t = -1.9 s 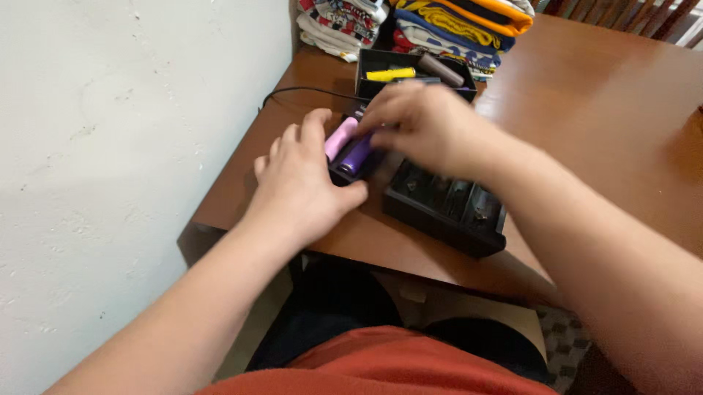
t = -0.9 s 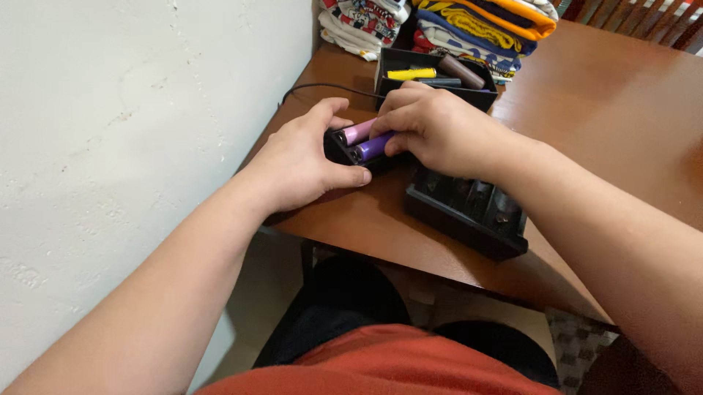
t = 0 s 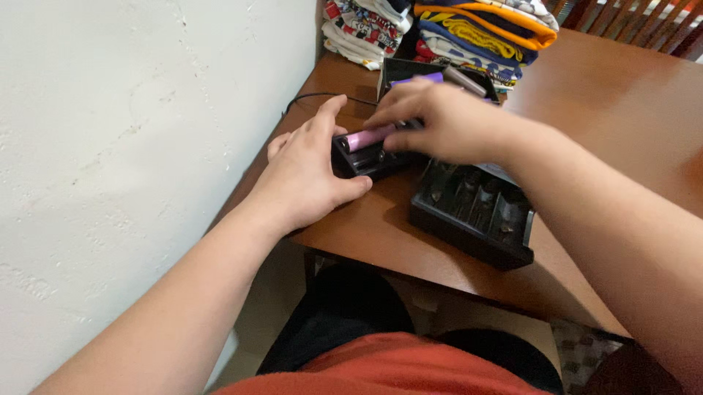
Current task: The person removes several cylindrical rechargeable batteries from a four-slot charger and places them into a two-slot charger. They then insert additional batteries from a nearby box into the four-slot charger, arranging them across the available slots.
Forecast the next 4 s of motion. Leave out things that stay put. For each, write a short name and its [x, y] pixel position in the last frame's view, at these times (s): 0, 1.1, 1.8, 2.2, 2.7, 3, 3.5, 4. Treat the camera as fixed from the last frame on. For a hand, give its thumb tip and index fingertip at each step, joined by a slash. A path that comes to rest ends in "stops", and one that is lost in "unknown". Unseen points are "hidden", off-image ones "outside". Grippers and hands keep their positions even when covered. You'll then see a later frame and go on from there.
pink battery: [370, 137] [369, 139] [458, 71] [441, 89] [450, 84] [455, 77] [451, 76] [450, 86]
black two-slot charger: [376, 154] [373, 156] [384, 142] [396, 144] stops
left hand: [368, 188]/[339, 97] [365, 189]/[330, 95] [371, 181]/[332, 95] [376, 83]/[368, 57] [394, 86]/[391, 74] [406, 86]/[394, 66] [409, 130]/[388, 96] [415, 98]/[400, 49]
right hand: [394, 141]/[380, 119] [382, 140]/[372, 124] [464, 76]/[467, 61] [465, 93]/[460, 79] [475, 98]/[475, 86] [473, 89]/[472, 74] [468, 92]/[463, 81] [505, 83]/[494, 74]

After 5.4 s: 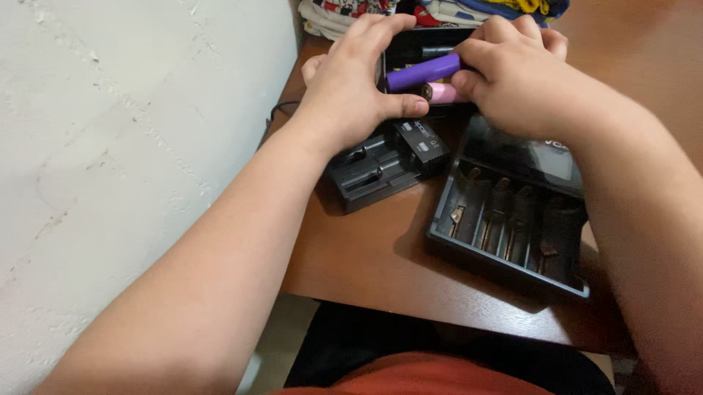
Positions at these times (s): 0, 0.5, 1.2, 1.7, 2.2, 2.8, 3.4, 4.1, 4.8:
purple battery: [423, 72] [395, 84] stops
pink battery: [446, 93] [446, 93] [446, 93] [446, 93] [446, 93] [446, 93] [446, 93] [446, 93] [466, 66]
yellow battery: hidden [464, 40] [476, 66] [420, 139] [422, 145] [401, 160] [370, 175] [376, 176] [376, 176]
black two-slot charger: [388, 163] [388, 163] [388, 163] [368, 171] [368, 170] [370, 166] [366, 168] [378, 167] [380, 166]
black open box: [437, 72] [448, 80] [433, 87] stops
left hand: [422, 116]/[408, 19] [423, 104]/[395, 27] [384, 142]/[347, 47] [377, 206]/[323, 116] [371, 212]/[323, 124] [378, 218]/[336, 144] [379, 218]/[343, 146] [375, 220]/[340, 146] [375, 70]/[354, 25]
right hand: [457, 85]/[460, 61] [492, 38]/[495, 19] [506, 32]/outside [413, 143]/[403, 107] [429, 155]/[411, 130] [435, 160]/[404, 141] [397, 167]/[376, 153] [421, 175]/[400, 143] [455, 54]/[454, 38]

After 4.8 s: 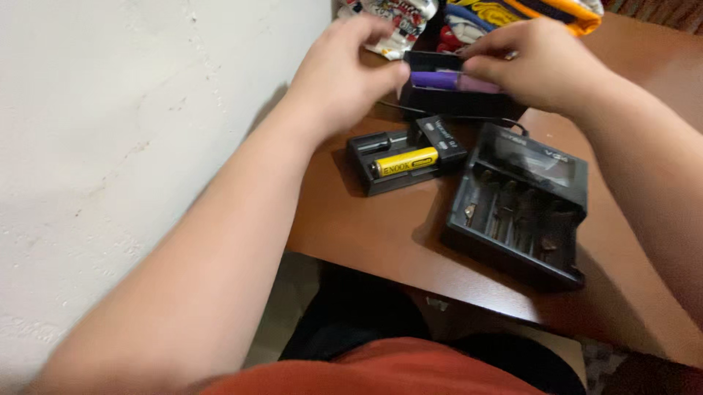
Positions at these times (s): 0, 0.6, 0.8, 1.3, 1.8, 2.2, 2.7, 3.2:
pink battery: [479, 83] [475, 60] [474, 54] hidden hidden hidden [478, 80] hidden
yellow battery: hidden hidden [437, 87] hidden hidden hidden [468, 13] [406, 135]
left hand: [400, 76]/[385, 35] [447, 84]/[437, 54] [434, 58]/[426, 51] [428, 48]/[414, 53] [430, 52]/[412, 59] [437, 61]/[420, 60] [464, 66]/[439, 48] [378, 215]/[350, 140]
right hand: [470, 72]/[470, 58] [450, 86]/[456, 76] [468, 65]/[486, 59] [448, 90]/[413, 96] [450, 83]/[442, 73] [456, 67]/[454, 42] [465, 23]/[450, 6] [419, 143]/[399, 121]

